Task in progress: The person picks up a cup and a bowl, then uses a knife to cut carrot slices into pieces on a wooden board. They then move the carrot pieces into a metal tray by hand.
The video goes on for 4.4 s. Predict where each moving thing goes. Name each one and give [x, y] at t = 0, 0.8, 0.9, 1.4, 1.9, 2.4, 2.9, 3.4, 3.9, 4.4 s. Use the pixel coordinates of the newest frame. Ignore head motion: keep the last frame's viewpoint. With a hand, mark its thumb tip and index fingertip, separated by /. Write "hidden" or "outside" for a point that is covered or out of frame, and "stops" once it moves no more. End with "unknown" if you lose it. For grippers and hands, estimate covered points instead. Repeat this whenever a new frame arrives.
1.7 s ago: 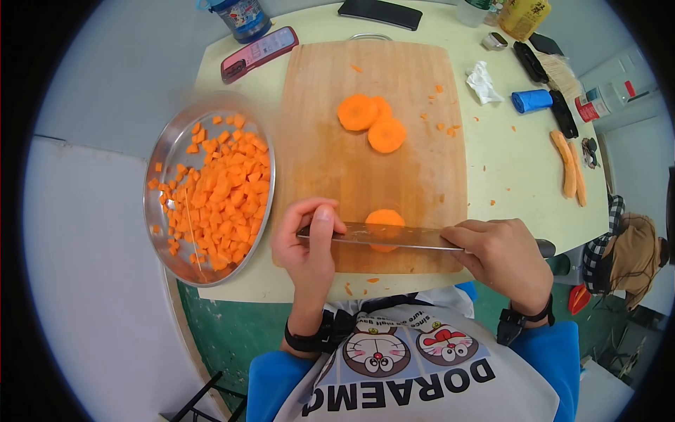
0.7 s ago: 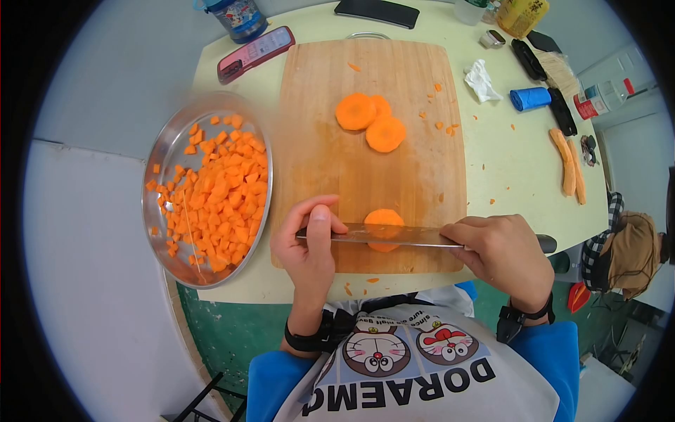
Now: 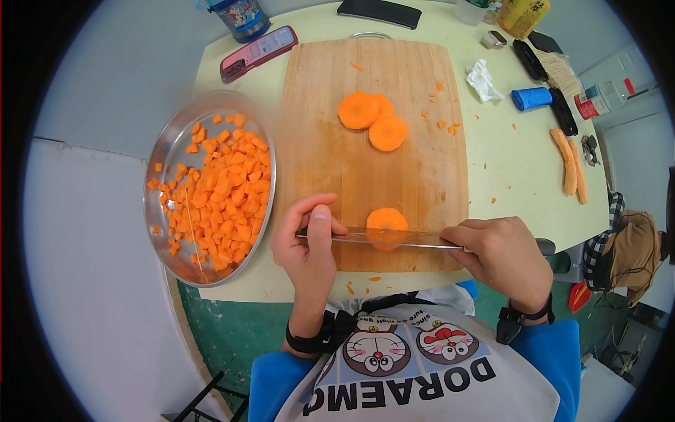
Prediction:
steel cleaver with dark handle: [420, 241] [424, 243] [423, 244] [423, 244] [424, 235] [423, 235] [420, 230] [421, 229] [420, 226] [421, 239]
left hand: [319, 205]/[328, 195] [318, 208]/[328, 194] [317, 210]/[328, 196] [316, 212]/[328, 202] [318, 205]/[330, 192] [317, 206]/[329, 192] [315, 206]/[333, 192] [316, 207]/[336, 204] [313, 207]/[335, 201] [312, 219]/[332, 206]
right hand: [460, 255]/[452, 240] [450, 256]/[461, 251] [453, 259]/[458, 250] [457, 262]/[453, 247] [453, 250]/[461, 243] [453, 249]/[459, 242] [458, 249]/[454, 236] [455, 245]/[450, 233] [452, 239]/[445, 228] [459, 254]/[457, 244]

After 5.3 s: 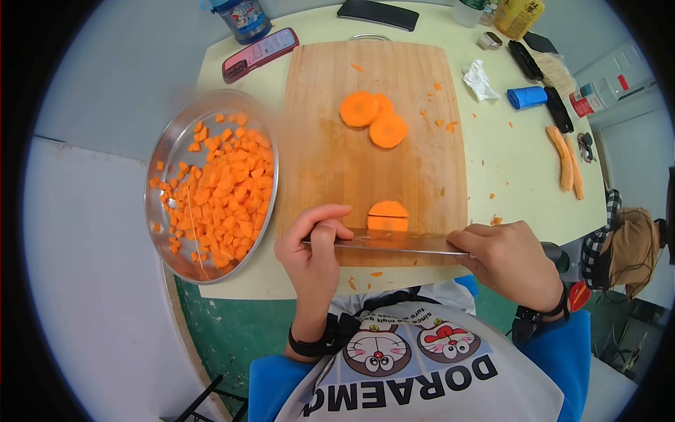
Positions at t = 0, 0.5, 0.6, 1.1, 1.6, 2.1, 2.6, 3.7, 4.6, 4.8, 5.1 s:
steel cleaver with dark handle: [426, 244] [425, 245] [425, 245] [423, 245] [424, 241] [418, 242] [416, 237] [429, 245] [494, 222] [486, 225] [485, 229]
left hand: [322, 221]/[341, 208] [324, 221]/[343, 210] [324, 221]/[343, 210] [322, 222]/[341, 212] [322, 219]/[343, 211] [327, 226]/[342, 228] [329, 227]/[345, 227] [325, 225]/[341, 220] [399, 240]/[380, 202] [402, 244]/[381, 204] [397, 242]/[375, 208]
right hand: [458, 257]/[467, 251] [455, 259]/[464, 254] [455, 259]/[464, 253] [456, 258]/[461, 252] [458, 256]/[461, 249] [462, 263]/[453, 247] [460, 254]/[453, 242] [452, 256]/[453, 247] [517, 251]/[515, 246] [512, 251]/[511, 252] [510, 255]/[511, 257]

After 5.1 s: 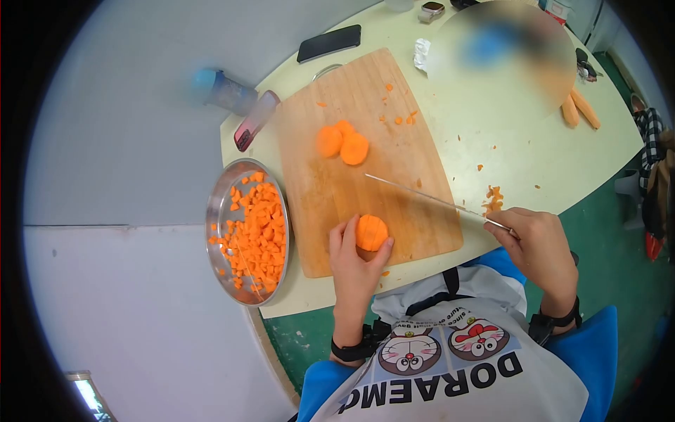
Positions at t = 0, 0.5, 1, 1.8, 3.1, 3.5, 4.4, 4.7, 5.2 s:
steel cleaver with dark handle: [455, 207] [437, 219] [398, 246] [396, 241] [378, 228] [392, 234] [404, 242] [397, 246] [395, 256]
left hand: [388, 241]/[358, 217] [384, 250]/[338, 222] [300, 207]/[319, 198] [307, 205]/[331, 215] [313, 216]/[335, 209] [316, 218]/[335, 211] [316, 219]/[336, 212] [305, 224]/[323, 212] [310, 230]/[326, 218]
right hand: [492, 226]/[498, 228] [477, 238]/[482, 237] [438, 259]/[445, 254] [431, 256]/[441, 251] unknown

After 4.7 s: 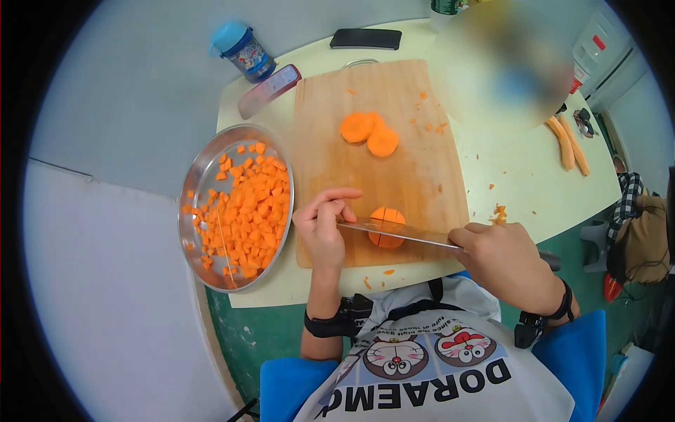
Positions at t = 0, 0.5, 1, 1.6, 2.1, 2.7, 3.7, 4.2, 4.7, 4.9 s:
steel cleaver with dark handle: [432, 238] [427, 250] [425, 248] [425, 247] [422, 247] [417, 245] [446, 184] [468, 201] stops
left hand: [334, 201]/[355, 193] [337, 210]/[355, 201] [337, 208]/[356, 200] [336, 205]/[354, 200] [329, 206]/[346, 201] [337, 218]/[352, 212] [373, 226]/[347, 192] [394, 231]/[379, 198] [371, 227]/[356, 219] [377, 224]/[361, 217]
right hand: [462, 255]/[466, 251] [449, 264]/[459, 262] [447, 264]/[456, 260] [450, 266]/[458, 260] [450, 266]/[455, 261] [454, 267]/[454, 260] [479, 217]/[481, 211] [497, 226]/[500, 226] [493, 229]/[496, 230] [494, 230]/[496, 231]

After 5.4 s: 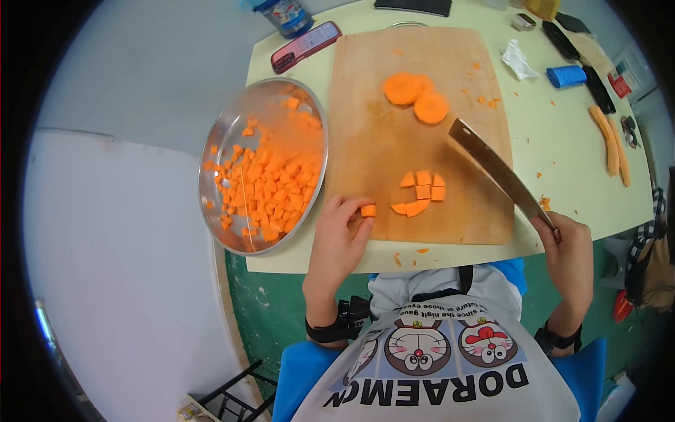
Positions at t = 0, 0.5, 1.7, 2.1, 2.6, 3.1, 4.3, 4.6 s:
steel cleaver with dark handle: [514, 187] [465, 205] [401, 238] [399, 234] [400, 235] [429, 222] [506, 232] [504, 232]
left hand: [370, 221]/[368, 202] [361, 229]/[363, 205] [325, 189]/[342, 204] [322, 188]/[343, 203] [323, 188]/[343, 203] [299, 237]/[291, 212] [437, 208]/[427, 192] [443, 206]/[429, 196]
right hand: [538, 222]/[542, 221] [503, 239]/[506, 226] [450, 257]/[453, 250] [451, 260]/[452, 249] [447, 258]/[453, 251] [469, 257]/[474, 249] [532, 250]/[527, 223] [530, 252]/[522, 222]

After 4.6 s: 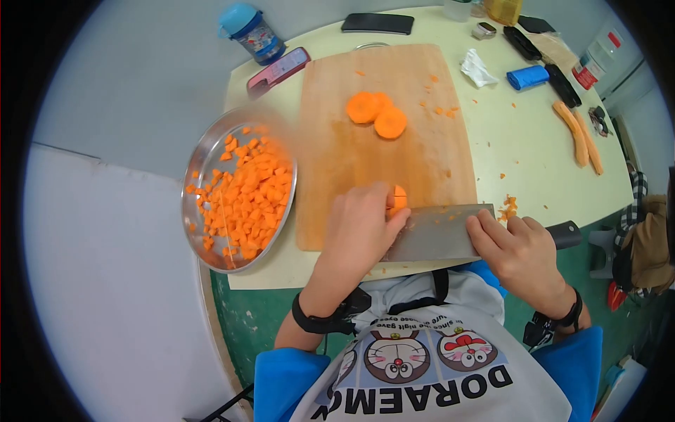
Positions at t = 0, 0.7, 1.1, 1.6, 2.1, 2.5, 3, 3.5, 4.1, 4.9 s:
steel cleaver with dark handle: [464, 232] [456, 235] [461, 214] [486, 194] [478, 192] [477, 189] [476, 191] [474, 192] [468, 219] [400, 233]
small carrot chunk: hidden hidden hidden [374, 219] [361, 207] [364, 210] [368, 222] [371, 227] [371, 231] hidden
small carrot wedge: [364, 220] [364, 220] [364, 220] [367, 226] [358, 225] [351, 224] [351, 224] [349, 219] [345, 211] hidden
left hand: [403, 213]/[388, 205] [384, 205]/[381, 202] [236, 180]/[232, 176] [378, 228]/[368, 208] [359, 214]/[354, 202] [363, 219]/[360, 203] [366, 231]/[365, 214] [368, 237]/[365, 220] [333, 210]/[331, 191] [333, 209]/[346, 214]
right hand: [493, 248]/[480, 219] [490, 244]/[478, 220] [508, 240]/[499, 212] [517, 228]/[517, 212] [509, 224]/[509, 210] [506, 221]/[507, 208] [508, 223]/[508, 210] [507, 224]/[508, 211] [498, 237]/[499, 222] [450, 240]/[454, 232]

